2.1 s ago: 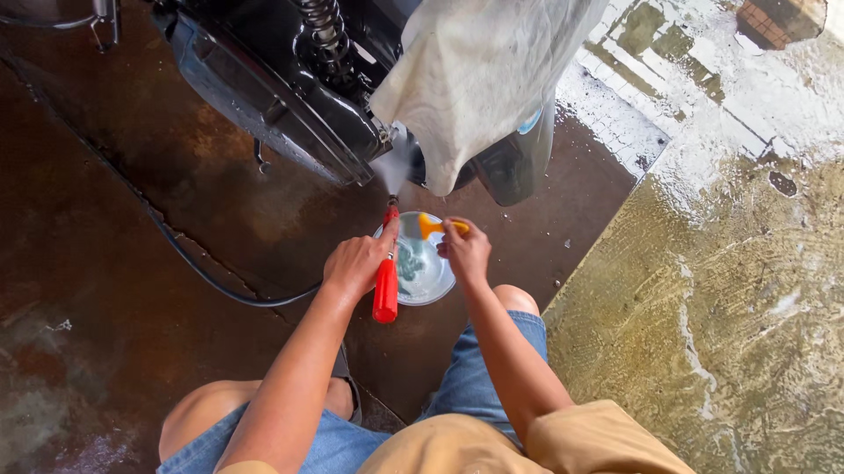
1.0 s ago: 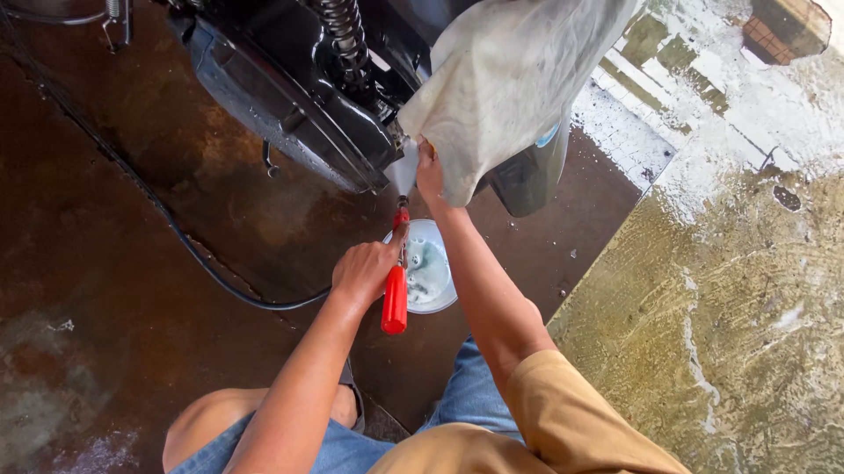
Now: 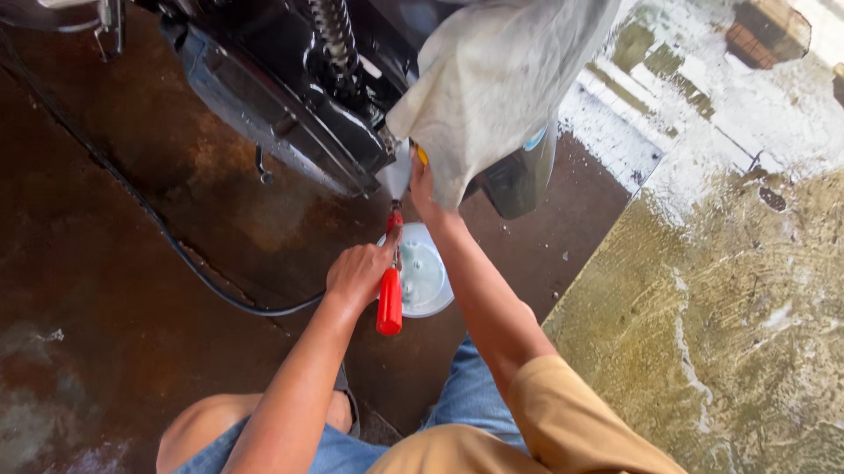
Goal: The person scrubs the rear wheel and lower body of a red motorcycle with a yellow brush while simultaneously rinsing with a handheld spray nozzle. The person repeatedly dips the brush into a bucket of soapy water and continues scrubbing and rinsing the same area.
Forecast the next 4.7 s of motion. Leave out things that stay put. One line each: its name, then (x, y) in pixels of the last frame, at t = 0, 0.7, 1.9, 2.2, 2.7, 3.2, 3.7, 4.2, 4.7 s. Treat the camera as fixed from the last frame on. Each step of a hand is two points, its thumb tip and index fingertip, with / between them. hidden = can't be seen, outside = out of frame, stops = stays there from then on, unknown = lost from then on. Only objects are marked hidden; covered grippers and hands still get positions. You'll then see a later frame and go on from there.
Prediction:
yellow brush: (421, 154) (424, 164) (411, 143) (410, 145) (408, 134) (415, 146) (412, 147) (418, 164) (408, 166)
right hand: (415, 146)/(422, 135) (441, 185)/(445, 175) (413, 157)/(415, 152) (409, 149)/(406, 147) (411, 150)/(402, 146) (419, 153)/(416, 153) (422, 167)/(419, 165) (435, 188)/(431, 187) (411, 188)/(411, 165)

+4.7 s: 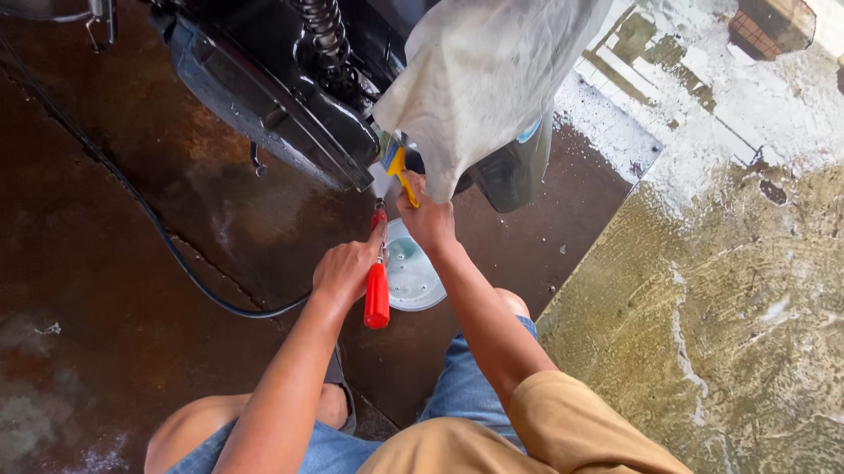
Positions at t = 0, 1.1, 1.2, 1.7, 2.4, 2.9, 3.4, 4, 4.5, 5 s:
red spray nozzle: (377, 267) (381, 265) (378, 260) (379, 259) (381, 263) (380, 289) (400, 298) (399, 297) (392, 277) (388, 284)
yellow brush: (400, 169) (392, 150) (365, 134) (372, 136) (382, 160) (428, 216) (431, 217) (409, 263) (424, 240) (379, 174)
left hand: (376, 260)/(378, 218) (380, 252)/(380, 210) (380, 250)/(382, 213) (378, 251)/(382, 210) (380, 256)/(385, 214) (373, 280)/(375, 232) (402, 272)/(389, 221) (391, 277)/(388, 235) (384, 261)/(378, 227) (386, 263)/(378, 228)
right hand: (403, 190)/(403, 168) (392, 166)/(388, 152) (386, 169)/(379, 151) (389, 167)/(381, 152) (387, 183)/(381, 168) (424, 218)/(428, 198) (434, 229)/(439, 213) (407, 273)/(412, 267) (430, 242)/(431, 235) (382, 177)/(380, 165)

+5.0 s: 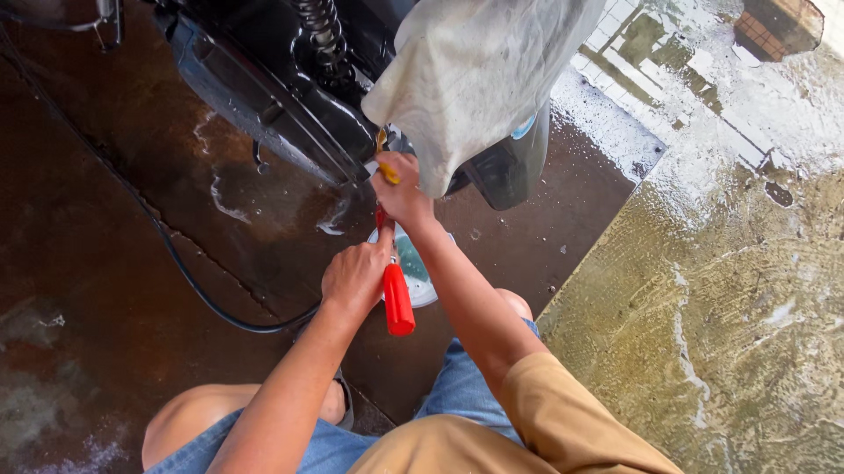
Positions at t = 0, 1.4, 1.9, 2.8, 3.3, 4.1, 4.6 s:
yellow brush: (385, 161) (402, 136) (405, 144) (403, 147) (402, 150) (407, 143) (411, 138)
right hand: (388, 163)/(387, 152) (409, 155)/(410, 150) (418, 165)/(421, 159) (412, 164)/(414, 158) (399, 156)/(403, 144) (399, 135)/(404, 123) (397, 136)/(401, 125)

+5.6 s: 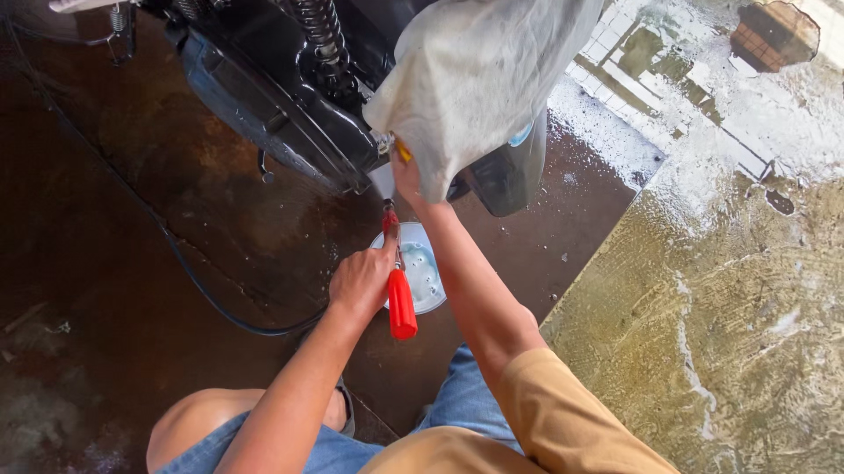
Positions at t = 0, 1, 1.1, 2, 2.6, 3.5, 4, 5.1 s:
yellow brush: (402, 151) (427, 219) (430, 255) (423, 212) (417, 178) (414, 158) (396, 144) (414, 152)
left hand: (386, 269)/(386, 225) (391, 263)/(383, 225) (393, 265)/(384, 230) (403, 242)/(384, 199) (396, 247)/(382, 214) stops
right hand: (398, 149)/(402, 136) (439, 222)/(442, 215) (439, 255)/(443, 251) (410, 278)/(412, 268) (427, 198)/(435, 190) (407, 161)/(407, 154) (401, 161)/(403, 144) (411, 154)/(417, 140)

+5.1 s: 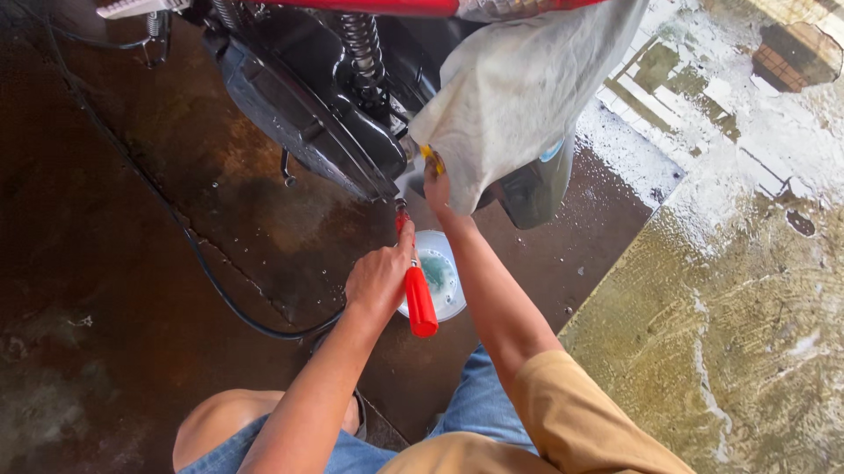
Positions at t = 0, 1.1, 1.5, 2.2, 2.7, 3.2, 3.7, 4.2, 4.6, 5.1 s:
red spray nozzle: (413, 270) (410, 273) (410, 275) (442, 288) (426, 275) (417, 271) stops
yellow brush: (431, 158) (425, 159) (432, 166) (446, 273) (443, 263) (452, 228) (428, 168) (432, 177) (417, 176) (415, 175)
left hand: (411, 256)/(402, 221) (406, 256)/(397, 222) (406, 258)/(398, 222) (441, 266)/(425, 218) (414, 270)/(413, 228) (411, 259)/(405, 224) (409, 257)/(400, 223) stops
right hand: (429, 159)/(434, 146) (431, 169)/(435, 156) (441, 178)/(449, 162) (438, 275)/(442, 268) (432, 265)/(439, 261) (465, 228)/(468, 226) (452, 180)/(441, 176) (442, 181)/(444, 171) (436, 179)/(438, 176) (435, 179)/(433, 178)

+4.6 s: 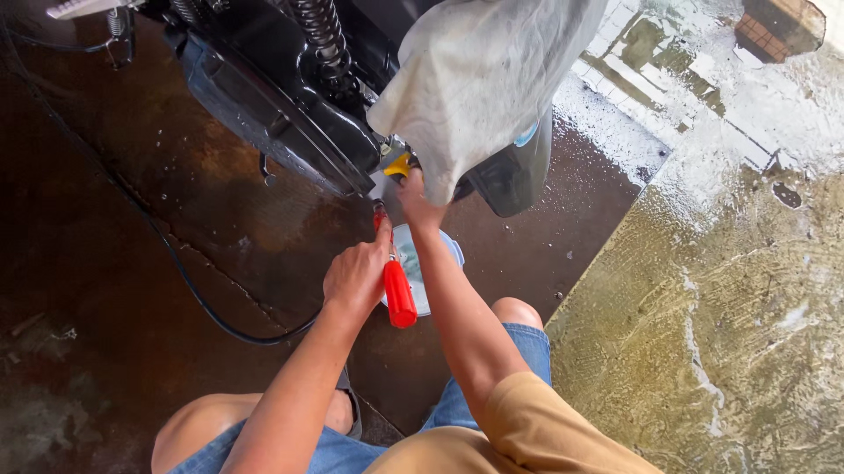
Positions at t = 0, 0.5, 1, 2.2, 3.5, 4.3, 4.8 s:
yellow brush: (398, 166) (395, 165) (396, 169) (416, 243) (388, 164) stops
right hand: (418, 168)/(420, 165) (416, 168)/(415, 168) (412, 175)/(411, 175) (416, 245)/(422, 244) (389, 170)/(389, 161) (389, 161)/(394, 150) (389, 167)/(393, 157)

